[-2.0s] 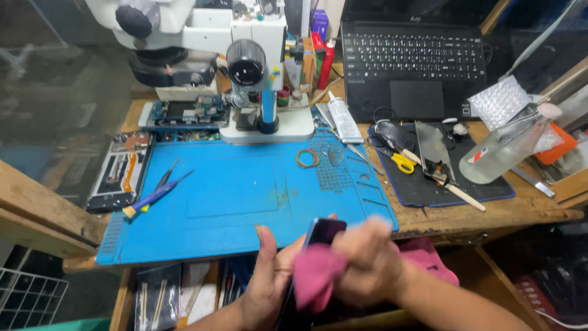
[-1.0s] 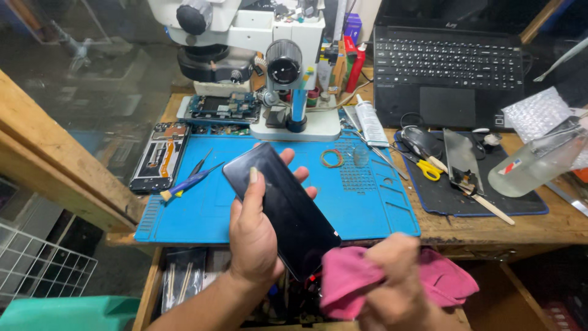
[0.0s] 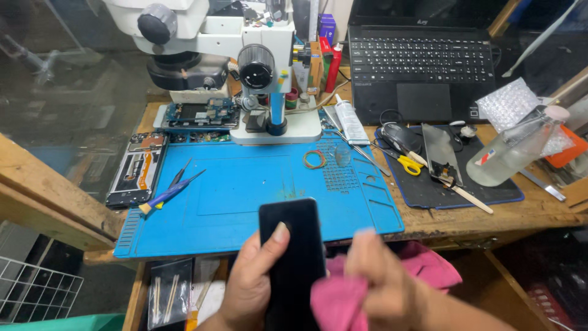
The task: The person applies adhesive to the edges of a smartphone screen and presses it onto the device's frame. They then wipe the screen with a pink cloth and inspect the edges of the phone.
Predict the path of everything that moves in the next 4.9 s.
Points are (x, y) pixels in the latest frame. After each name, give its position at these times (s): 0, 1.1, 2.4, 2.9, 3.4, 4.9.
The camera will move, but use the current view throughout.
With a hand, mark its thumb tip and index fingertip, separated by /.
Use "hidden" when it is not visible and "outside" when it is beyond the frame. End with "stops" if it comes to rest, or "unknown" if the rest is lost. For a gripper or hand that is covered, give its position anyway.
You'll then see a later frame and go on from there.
blue smartphone with black screen: (294, 265) (287, 265) (301, 282) (305, 289) (314, 302) (339, 313)
pink cloth: (367, 287) (381, 277) (387, 294) (390, 236) (393, 275) (407, 264)
left hand: (285, 229)/(310, 221) (264, 226)/(288, 222) (289, 248)/(305, 237) (290, 261)/(308, 241) (308, 281)/(334, 261) (339, 303)/(362, 292)
right hand: (345, 296)/(360, 287) (398, 309)/(389, 265) (344, 328)/(336, 321) (420, 186)/(396, 200) (409, 270)/(404, 255) (353, 297)/(337, 278)

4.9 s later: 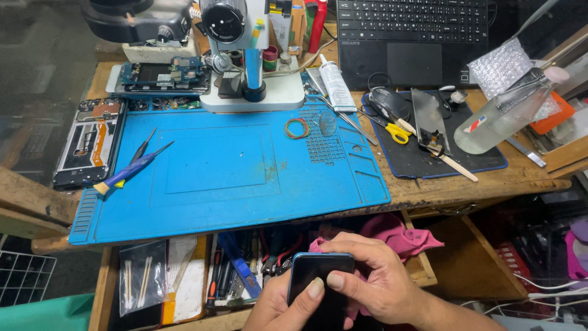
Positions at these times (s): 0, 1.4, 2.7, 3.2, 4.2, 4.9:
blue smartphone with black screen: (320, 292) (306, 295) (283, 221) (253, 236) (294, 285) (309, 313)
pink cloth: (390, 239) (376, 259) (375, 259) (366, 259) (342, 239) (357, 252)
left hand: (320, 283)/(343, 268) (307, 281)/(331, 267) (253, 233)/(240, 198) (227, 201)/(239, 183) (296, 264)/(296, 228) (320, 309)/(303, 269)
right hand: (334, 276)/(317, 256) (387, 280)/(374, 250) (333, 221)/(318, 205) (345, 309)/(338, 269) (338, 231)/(318, 195) (333, 276)/(318, 281)

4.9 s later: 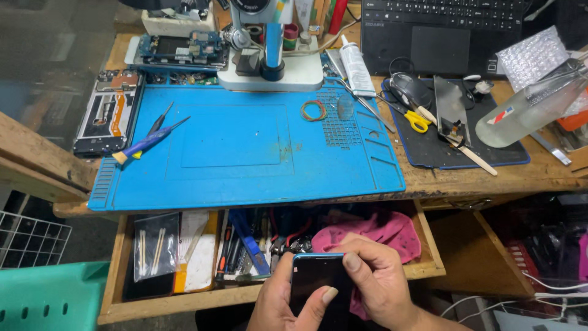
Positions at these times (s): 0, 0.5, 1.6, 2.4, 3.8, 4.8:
blue smartphone with black screen: (321, 292) (319, 296) (341, 278) (220, 123) (249, 117) (270, 110)
pink cloth: (372, 237) (368, 241) (373, 257) (318, 231) hidden hidden
left hand: (331, 290)/(316, 250) (328, 293)/(319, 262) (344, 274)/(334, 259) (241, 131)/(193, 74) (191, 78)/(242, 71) (242, 55)/(277, 65)
right hand: (347, 259)/(330, 263) (342, 258)/(326, 264) (370, 270)/(342, 241) (311, 235)/(310, 183) (279, 179)/(270, 117) (292, 171)/(280, 146)

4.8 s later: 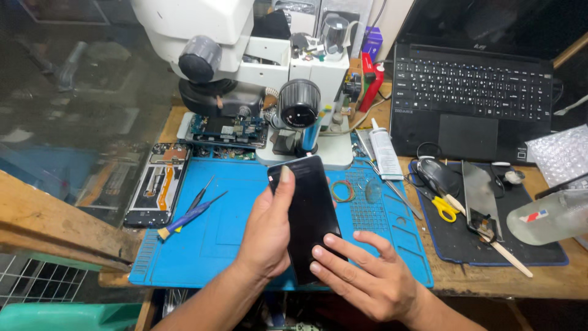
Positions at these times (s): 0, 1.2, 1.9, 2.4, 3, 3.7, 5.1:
blue smartphone with black screen: (309, 221) (331, 245) (332, 246) (332, 248) (335, 246) (334, 229) (360, 248)
left hand: (285, 171)/(315, 176) (329, 233)/(333, 229) (331, 236)/(335, 231) (332, 237)/(336, 231) (332, 236)/(335, 231) (304, 258)/(348, 207) (334, 279)/(359, 216)
right hand: (327, 279)/(318, 259) (353, 237)/(349, 223) (351, 243)/(349, 226) (350, 246)/(349, 227) (350, 243)/(348, 225) (349, 235)/(359, 184) (364, 258)/(392, 232)

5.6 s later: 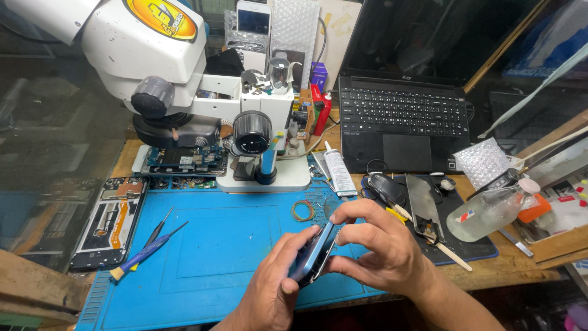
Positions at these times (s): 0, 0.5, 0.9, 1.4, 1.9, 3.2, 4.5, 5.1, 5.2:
blue smartphone with black screen: (313, 255) (305, 263) (308, 280) (315, 296) (325, 309) (332, 297) (338, 292) (337, 301) (336, 304)
left hand: (286, 284)/(313, 228) (278, 277)/(319, 232) (273, 274)/(323, 259) (275, 295)/(331, 274) (300, 315)/(345, 298) (322, 302)/(338, 275) (315, 276)/(355, 274) (293, 275)/(356, 284) (292, 279)/(353, 282)
right hand: (323, 270)/(339, 238) (317, 276)/(340, 235) (325, 291)/(346, 245) (357, 281)/(347, 242) (356, 301)/(350, 275) (352, 310)/(335, 317) (339, 319)/(330, 299) (351, 309)/(352, 247) (360, 283)/(346, 246)

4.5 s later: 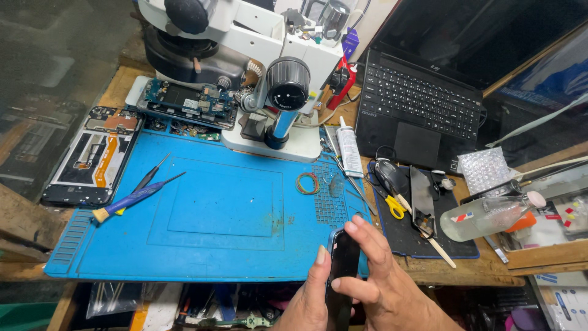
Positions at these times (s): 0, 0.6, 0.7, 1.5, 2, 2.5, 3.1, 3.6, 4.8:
blue smartphone with black screen: (342, 274) (338, 282) (338, 286) (339, 298) (335, 305) (339, 312) (349, 317) (339, 314) (351, 267)
left hand: (317, 254)/(355, 258) (297, 249)/(358, 268) (296, 254)/(357, 265) (298, 267)/(355, 291) (295, 274)/(352, 292) (304, 302)/(361, 287) outside/(344, 280) (305, 308)/(355, 278) (355, 280)/(342, 252)
right hand: (339, 301)/(342, 281) (363, 295)/(376, 232) (378, 270)/(362, 229) (365, 258)/(340, 265) (357, 281)/(343, 271) (357, 310)/(346, 288) (369, 325)/(352, 302) (355, 313)/(345, 289) (380, 266)/(359, 246)

